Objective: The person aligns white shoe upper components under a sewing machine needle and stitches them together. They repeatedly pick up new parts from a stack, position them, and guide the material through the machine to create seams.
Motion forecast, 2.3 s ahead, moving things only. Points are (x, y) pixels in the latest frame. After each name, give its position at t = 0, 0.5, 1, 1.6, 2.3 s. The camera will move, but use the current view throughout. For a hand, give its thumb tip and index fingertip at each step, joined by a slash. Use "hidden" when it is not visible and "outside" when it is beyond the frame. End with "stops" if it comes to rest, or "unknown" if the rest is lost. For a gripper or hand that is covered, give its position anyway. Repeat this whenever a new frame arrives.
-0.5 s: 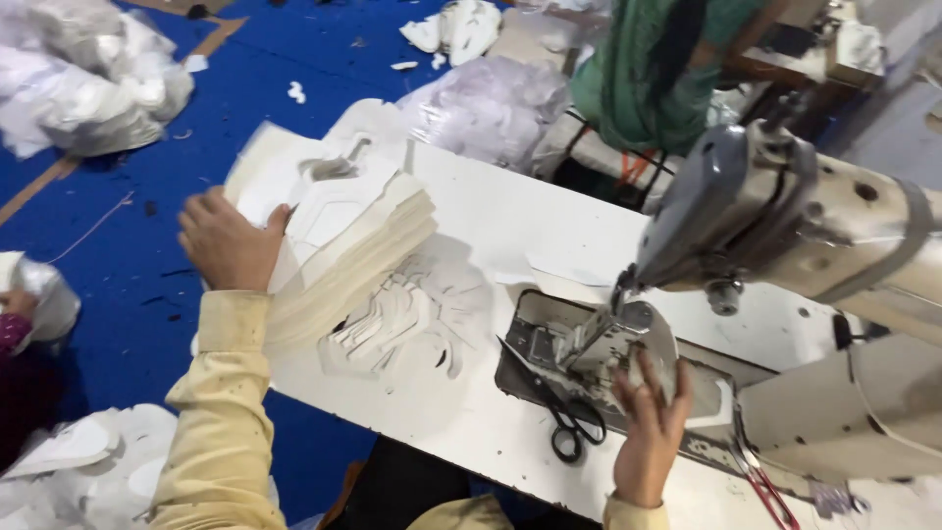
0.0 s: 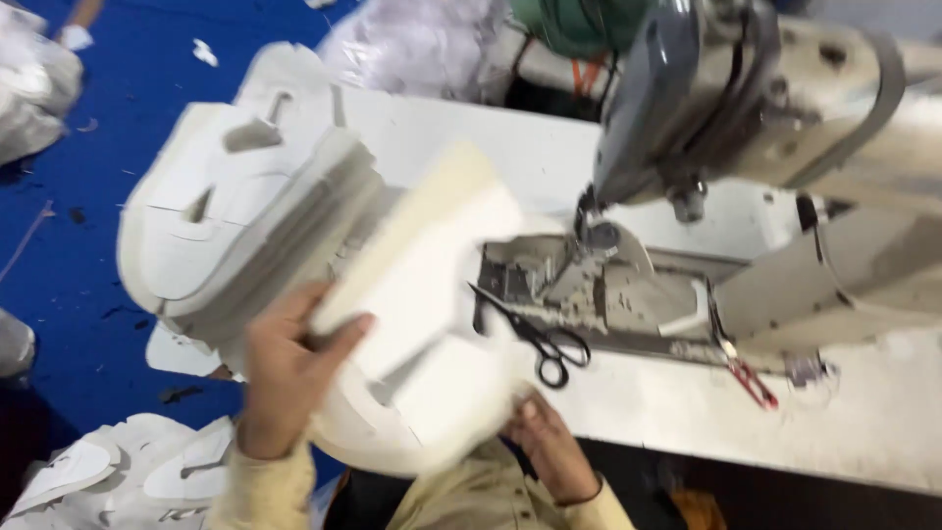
white shoe upper with cream lining: (427, 321) (556, 346) (527, 351) (525, 342) (528, 340)
small white trim strip: hidden hidden (358, 276) (516, 371) (528, 359)
left hand: (366, 321)/(355, 287) (519, 381)/(522, 357) (355, 303)/(348, 295) (504, 366)/(499, 361) (521, 355)/(514, 350)
right hand: (530, 406)/(514, 405) (546, 407)/(574, 367) (527, 392)/(534, 375) (530, 370)/(527, 349) (527, 376)/(527, 348)

